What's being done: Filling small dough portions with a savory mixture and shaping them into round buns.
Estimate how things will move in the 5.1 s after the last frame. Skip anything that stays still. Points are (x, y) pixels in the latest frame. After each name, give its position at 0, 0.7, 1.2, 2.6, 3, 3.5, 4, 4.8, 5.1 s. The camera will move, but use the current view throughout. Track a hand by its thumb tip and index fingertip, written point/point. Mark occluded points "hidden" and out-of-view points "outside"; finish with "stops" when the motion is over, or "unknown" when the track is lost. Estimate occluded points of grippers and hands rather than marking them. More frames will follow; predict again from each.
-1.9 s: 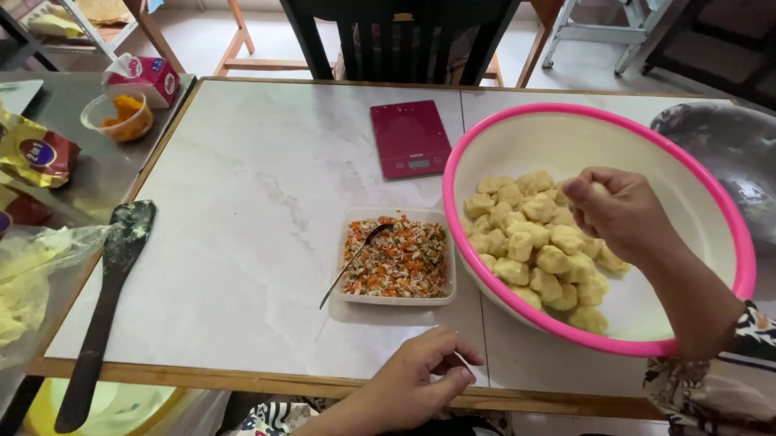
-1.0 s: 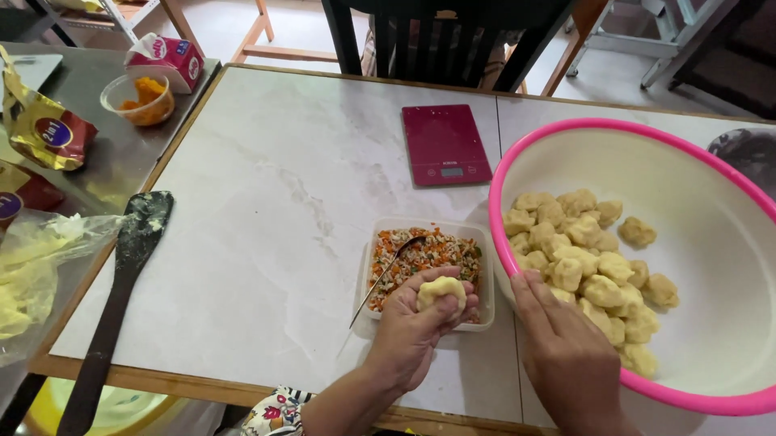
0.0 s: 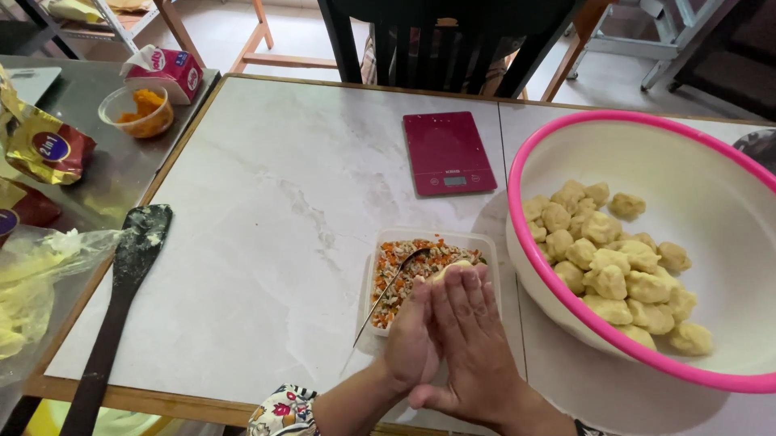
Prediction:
pale yellow dough portion: (451, 274) (448, 283) (489, 292) (458, 306) (399, 273) (309, 243) (365, 237) (367, 245) (366, 246)
metal spoon: (387, 288) (387, 288) (387, 288) (387, 288) (404, 283) (427, 276) (493, 305) (504, 294) (508, 301)
left hand: (420, 279)/(471, 263) (444, 281)/(461, 256) (478, 334)/(437, 243) (454, 292)/(468, 299) (402, 274)/(412, 286) (312, 248)/(310, 231) (370, 248)/(370, 230) (368, 257)/(371, 235) (367, 257)/(370, 235)
right hand: (442, 394)/(467, 280) (533, 347)/(460, 271) (492, 304)/(503, 294) (478, 303)/(476, 290) (487, 287)/(482, 266) (410, 286)/(414, 277) (497, 302)/(482, 299) (502, 282)/(479, 288) (503, 285)/(484, 296)

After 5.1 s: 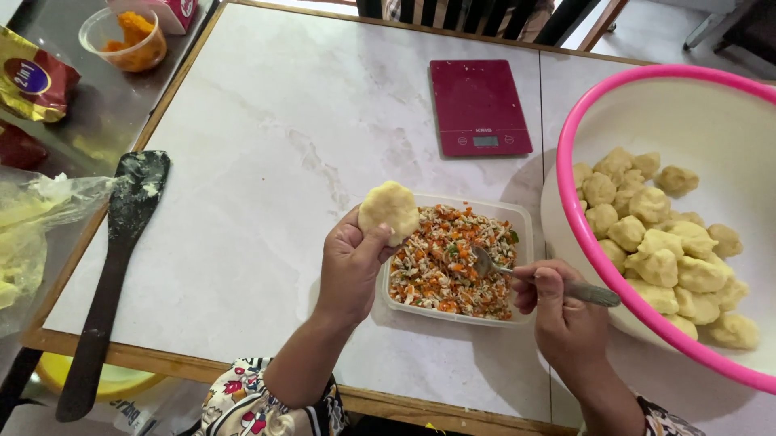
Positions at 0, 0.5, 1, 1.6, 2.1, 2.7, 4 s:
pale yellow dough portion: (388, 213) (395, 219) (403, 239) (432, 239) (440, 240) (445, 254) (452, 259)
metal spoon: (540, 281) (545, 280) (557, 283) (581, 290) (598, 283) (494, 280) (521, 327)
left hand: (389, 226)/(393, 200) (394, 227)/(400, 206) (407, 234)/(409, 226) (450, 235)/(447, 226) (422, 233)/(438, 227) (427, 224)/(452, 236) (444, 239)/(464, 242)
right hand: (543, 267)/(517, 276) (556, 265)/(528, 277) (570, 269)/(538, 278) (589, 273)/(555, 282) (622, 279)/(585, 274) (507, 324)/(502, 299) (484, 292)/(494, 208)

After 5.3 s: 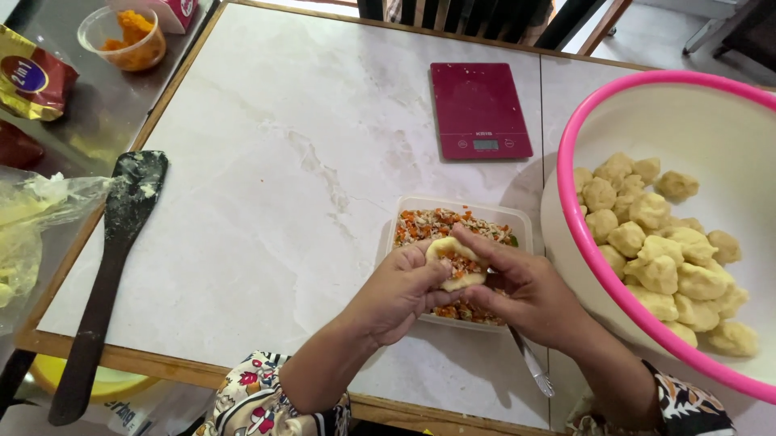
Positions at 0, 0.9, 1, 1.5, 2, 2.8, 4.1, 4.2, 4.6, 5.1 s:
pale yellow dough portion: (456, 263) (467, 253) (473, 252) (456, 261) (452, 268) (464, 269) (468, 267) (463, 263) (467, 282) (457, 268)
left hand: (452, 265)/(466, 247) (459, 248)/(468, 222) (456, 246)/(471, 223) (468, 263)/(474, 240) (470, 263)/(471, 251) (463, 259)/(477, 240) (462, 272)/(464, 223) (470, 271)/(464, 227) (460, 252)/(475, 239) (467, 268)/(483, 254)
right hand: (465, 294)/(459, 231) (482, 283)/(482, 224) (488, 278)/(502, 218) (483, 277)/(484, 264) (479, 280)/(477, 266) (483, 276)/(481, 257) (478, 291)/(477, 236) (473, 292)/(469, 260) (491, 272)/(475, 258) (475, 279)/(467, 270)

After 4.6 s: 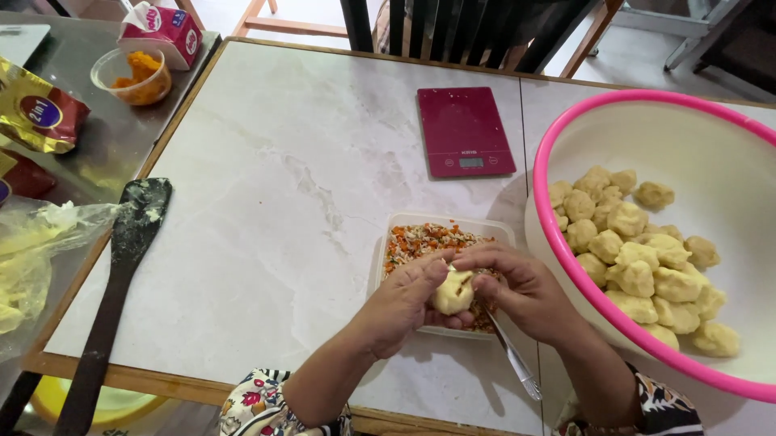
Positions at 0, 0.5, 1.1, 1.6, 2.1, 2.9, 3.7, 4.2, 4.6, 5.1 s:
pale yellow dough portion: (452, 291) (442, 277) (444, 281) (449, 287) (459, 276) (476, 288) (480, 243) (467, 260) (461, 237) (458, 241)
left hand: (444, 263)/(460, 251) (452, 277)/(466, 264) (459, 288)/(461, 265) (460, 295)/(464, 261) (443, 270)/(461, 244) (435, 236)/(474, 210) (485, 238)/(486, 221) (464, 247)/(475, 235) (444, 230)/(465, 204) (456, 233)/(468, 214)
right hand: (473, 280)/(457, 268) (459, 287)/(451, 279) (467, 298)/(461, 280) (479, 298)/(464, 256) (478, 285)/(475, 231) (491, 284)/(477, 279) (562, 195)/(527, 147) (462, 280)/(454, 229) (485, 259)/(477, 190) (470, 247)/(463, 214)

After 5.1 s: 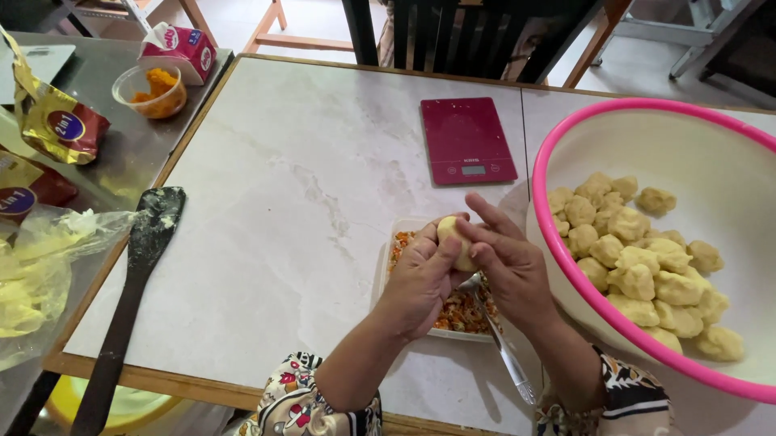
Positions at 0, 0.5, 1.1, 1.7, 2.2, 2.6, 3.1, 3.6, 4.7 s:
pale yellow dough portion: (456, 242) (448, 257) (483, 272) (484, 251) (472, 252) (455, 243) (447, 238) (451, 237) (461, 251)
left hand: (455, 235)/(466, 217) (434, 246)/(436, 200) (443, 286)/(471, 212) (479, 252)/(481, 222) (465, 244)/(481, 237) (452, 241)/(455, 212) (461, 253)/(438, 217) (455, 247)/(442, 204) (464, 258)/(478, 220)
right hand: (467, 247)/(460, 216) (455, 283)/(448, 220) (521, 267)/(503, 188) (529, 217)/(512, 158) (455, 292)/(464, 220) (471, 277)/(472, 237) (473, 248)/(479, 232) (488, 255)/(493, 221) (469, 258)/(466, 244)

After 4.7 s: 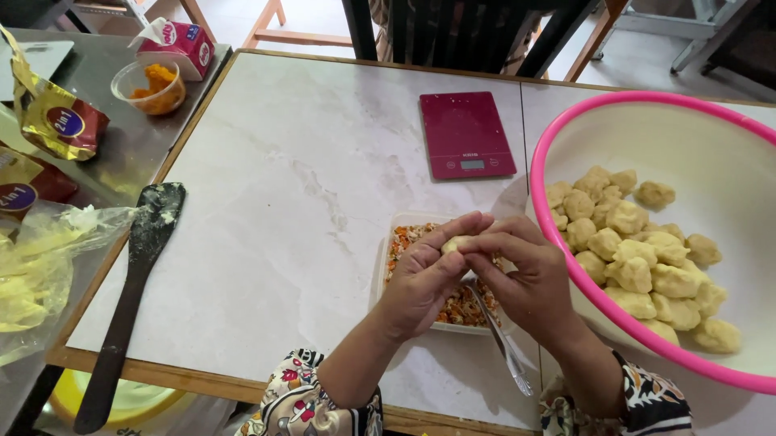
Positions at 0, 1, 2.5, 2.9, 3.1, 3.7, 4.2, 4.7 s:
pale yellow dough portion: (457, 246) (447, 237) (481, 245) (480, 235) (459, 245) (463, 248) (421, 285) (475, 247)
left hand: (460, 252)/(475, 214) (440, 229)/(444, 214) (479, 249)/(459, 185) (452, 228)/(481, 218) (441, 219)/(476, 227) (464, 238)/(471, 224) (374, 219)/(433, 208) (452, 297)/(454, 225)
right hand: (465, 253)/(463, 239) (462, 257)/(464, 227) (539, 287)/(502, 198) (528, 218)/(494, 157) (454, 323)/(472, 180) (442, 281)/(451, 211) (418, 300)/(405, 247) (520, 213)/(487, 144)

